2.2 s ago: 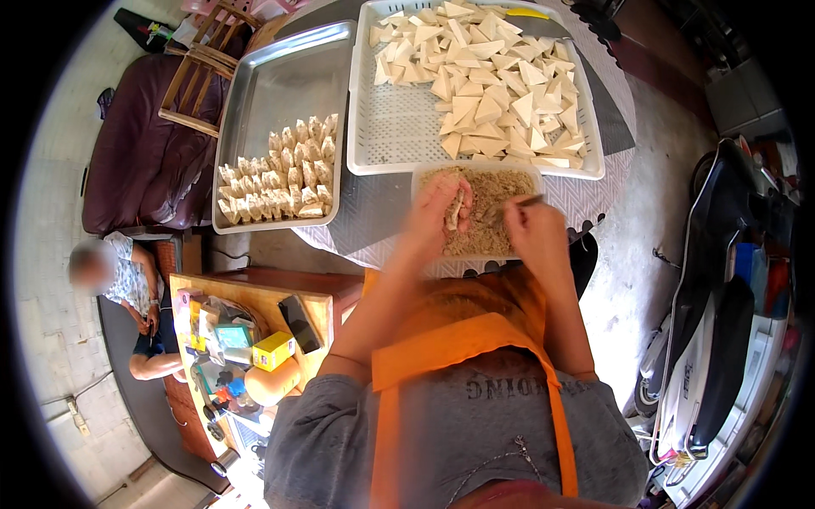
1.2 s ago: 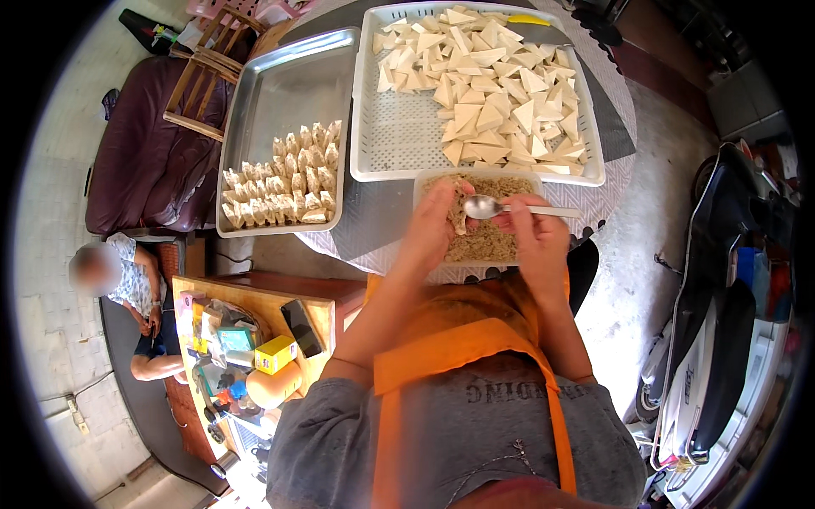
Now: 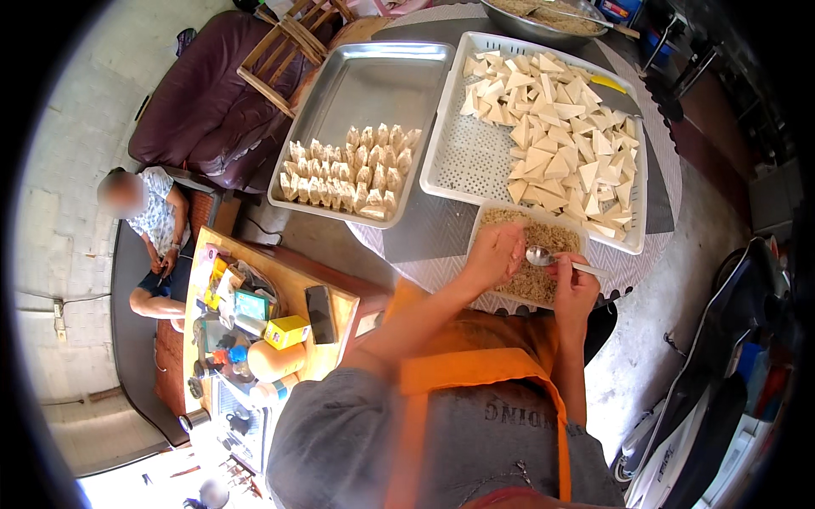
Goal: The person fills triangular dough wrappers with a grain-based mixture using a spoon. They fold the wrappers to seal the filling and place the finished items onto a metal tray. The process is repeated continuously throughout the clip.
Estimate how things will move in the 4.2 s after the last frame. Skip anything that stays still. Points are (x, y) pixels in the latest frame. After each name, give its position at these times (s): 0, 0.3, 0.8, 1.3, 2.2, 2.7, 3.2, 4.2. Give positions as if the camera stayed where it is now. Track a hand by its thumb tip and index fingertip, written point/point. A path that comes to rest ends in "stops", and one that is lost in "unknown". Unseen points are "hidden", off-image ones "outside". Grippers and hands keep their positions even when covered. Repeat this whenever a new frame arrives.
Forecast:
metal spoon: (558, 262) (557, 264) (554, 264) (546, 272) (540, 259) (560, 262) (575, 273) (543, 257)
triangular dough wrapper: (514, 252) (513, 250) (513, 254) (508, 249) (497, 242) (521, 235) (517, 238) (509, 245)
left hand: (517, 218)/(513, 254) (507, 211)/(516, 250) (522, 226)/(526, 241) (504, 213)/(500, 244) (502, 211)/(513, 221) (531, 233)/(536, 238) (520, 215)/(514, 252) (517, 233)/(523, 238)
right hand: (564, 257)/(556, 256) (561, 260)/(556, 260) (556, 261)/(553, 262) (549, 268)/(543, 268) (540, 256)/(534, 264) (553, 256)/(551, 255) (580, 268)/(573, 267) (539, 254)/(540, 258)

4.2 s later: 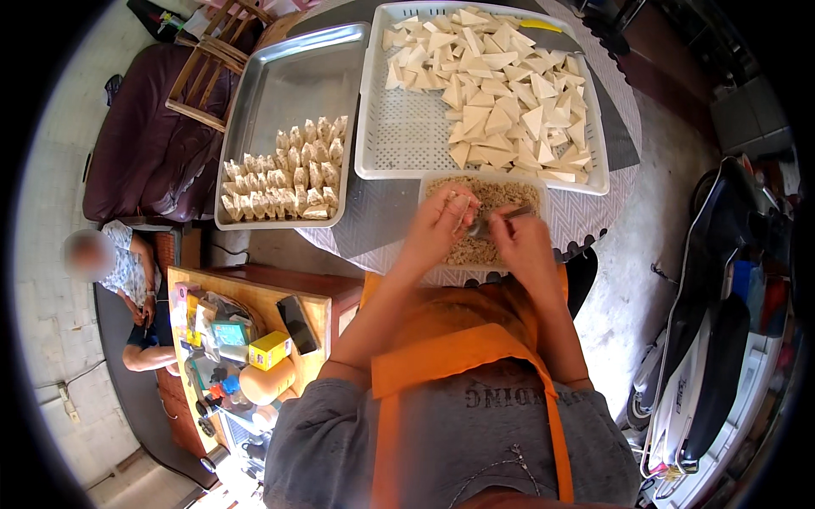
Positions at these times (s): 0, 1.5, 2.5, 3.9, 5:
metal spoon: (500, 218) (510, 226) (522, 219) (532, 213) (527, 213)
left hand: (465, 199)/(473, 203) (462, 212)/(463, 212) (479, 215)/(479, 213) (481, 209)/(475, 217) (488, 213)/(480, 221)
right hand: (495, 215)/(498, 218) (501, 226)/(503, 227) (513, 219)/(512, 223) (510, 210)/(517, 214) (507, 213)/(512, 213)

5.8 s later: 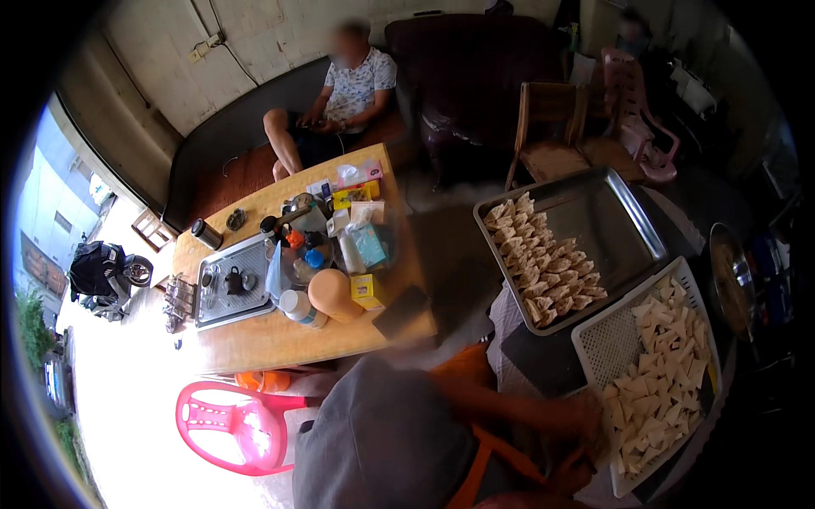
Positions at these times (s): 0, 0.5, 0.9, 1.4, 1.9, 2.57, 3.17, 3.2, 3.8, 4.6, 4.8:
metal spoon: hidden hidden hidden hidden hidden (607, 454) (591, 447) (591, 447) (577, 441) (580, 456) (578, 452)
triangular dough wrapper: hidden hidden hidden hidden hidden (586, 415) hidden hidden hidden hidden (554, 246)
left hand: (582, 438)/(579, 434) (588, 434)/(579, 432) (585, 437)/(580, 435) (576, 441)/(578, 442) (587, 429)/(590, 432) (599, 392)/(598, 414) (597, 423)/(583, 427) (597, 423)/(583, 429) (583, 208)/(584, 200) (568, 229)/(570, 227) (569, 273)/(576, 269)
right hand: (584, 445)/(580, 447) (585, 445)/(582, 445) (581, 447)/(578, 449) (576, 455)/(574, 455) (582, 449)/(586, 439) (607, 454)/(606, 445) (593, 462)/(590, 461) (591, 461)/(588, 460) (583, 451)/(579, 450) stops

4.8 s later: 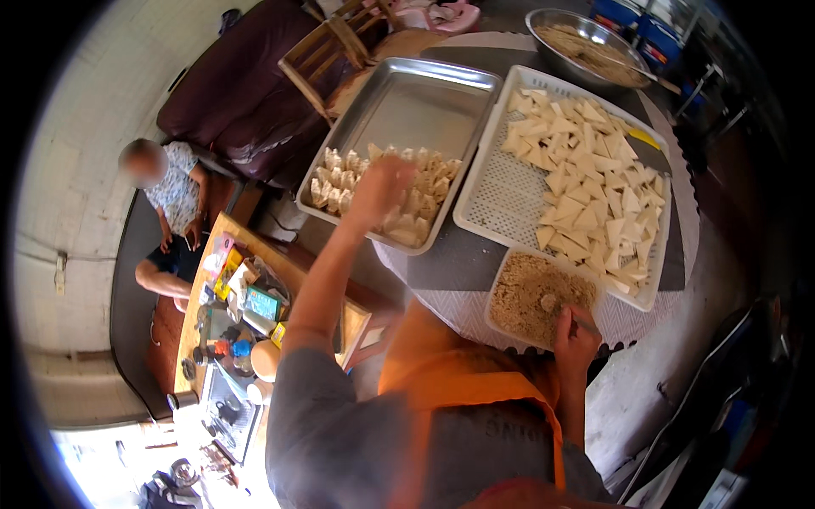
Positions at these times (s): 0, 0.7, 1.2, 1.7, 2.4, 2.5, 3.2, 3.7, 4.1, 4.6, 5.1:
metal spoon: (563, 313) (550, 345) stops
rectangular metal tray: (401, 150) (399, 145) (398, 146) (406, 160) (407, 170) stops
left hand: (408, 177)/(413, 168) (377, 243)/(379, 248) (391, 242)/(392, 246) (413, 263)/(410, 271) (495, 219)/(486, 246) (512, 208)/(502, 234) (512, 193)/(502, 223) (479, 171)/(475, 189) (376, 159)/(373, 152) (391, 178)/(396, 168) (394, 178)/(403, 172)
right hand: (566, 312)/(566, 311) (653, 301)/(660, 293) (649, 278)/(650, 284) (661, 279)/(663, 283) (550, 310)/(554, 278) (547, 304)/(553, 269) (534, 291)/(537, 283) (558, 295)/(557, 284) (604, 352)/(607, 341) (549, 388)/(566, 351) (546, 369)/(545, 356)

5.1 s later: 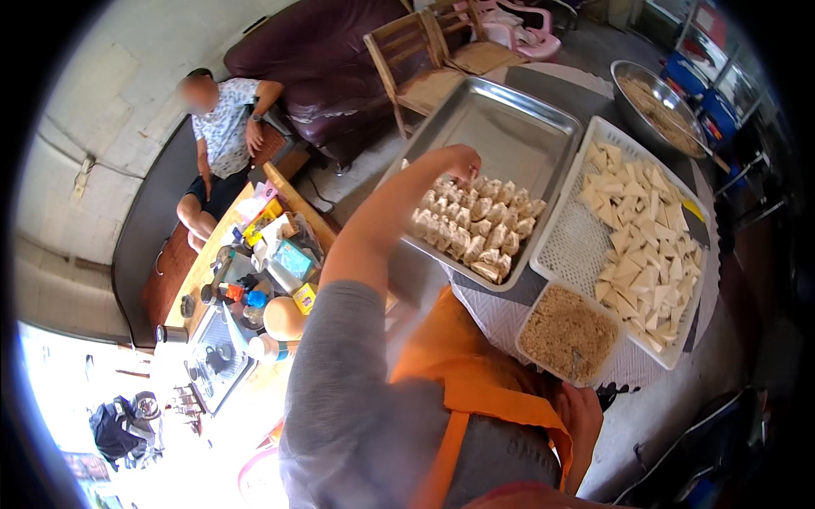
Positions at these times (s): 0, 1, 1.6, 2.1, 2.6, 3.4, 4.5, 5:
metal spoon: (574, 364) (591, 369) (590, 369) (585, 361) (605, 369) (607, 367) (595, 363) (589, 362)
triangular dough wrapper: (479, 185) (479, 185) (480, 178) (519, 159) (601, 279) (582, 324) (580, 325) (528, 241)
left hand: (464, 180)/(472, 177) (480, 175)/(484, 172) (475, 187)/(483, 181) (508, 156)/(518, 148) (585, 253)/(595, 267) (582, 320)/(576, 330) (584, 299)/(585, 322) (528, 175)/(535, 176)
right hand: (564, 398)/(568, 385) (596, 378)/(598, 367) (595, 378)/(597, 368) (585, 363)/(588, 356) (601, 363)/(600, 357) (606, 363)/(601, 355) (591, 355)/(589, 349) (588, 355)/(587, 350)

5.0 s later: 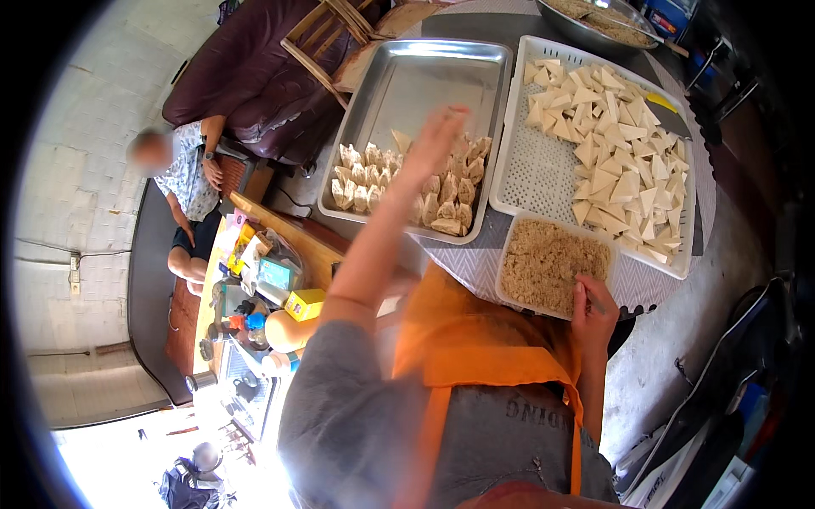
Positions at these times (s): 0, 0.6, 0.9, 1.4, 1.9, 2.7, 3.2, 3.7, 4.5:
metal spoon: (586, 293) (585, 294) (584, 295) (584, 294) (584, 294) (590, 295) (606, 292) (604, 291) (599, 288)
triangular dough wrapper: (401, 140) (401, 140) (401, 140) (396, 140) (400, 144) (567, 243) (559, 258) (559, 267) (553, 264)
triangular dough wrapper: (475, 187) (416, 138) stops
left hand: (457, 118)/(467, 116) (416, 135)/(423, 131) (398, 127)/(414, 117) (394, 139)/(399, 128) (403, 150)/(403, 146) (554, 208)/(569, 225) (561, 257)/(563, 265) (547, 230)/(563, 261) (563, 254)/(557, 276)
right hand: (582, 286)/(581, 280) (579, 286)/(579, 281) (579, 285)/(578, 281) (579, 286)/(578, 282) (580, 285)/(578, 281) (583, 286)/(581, 280) (612, 289)/(604, 282) (612, 289)/(602, 281) (598, 280)/(591, 277)

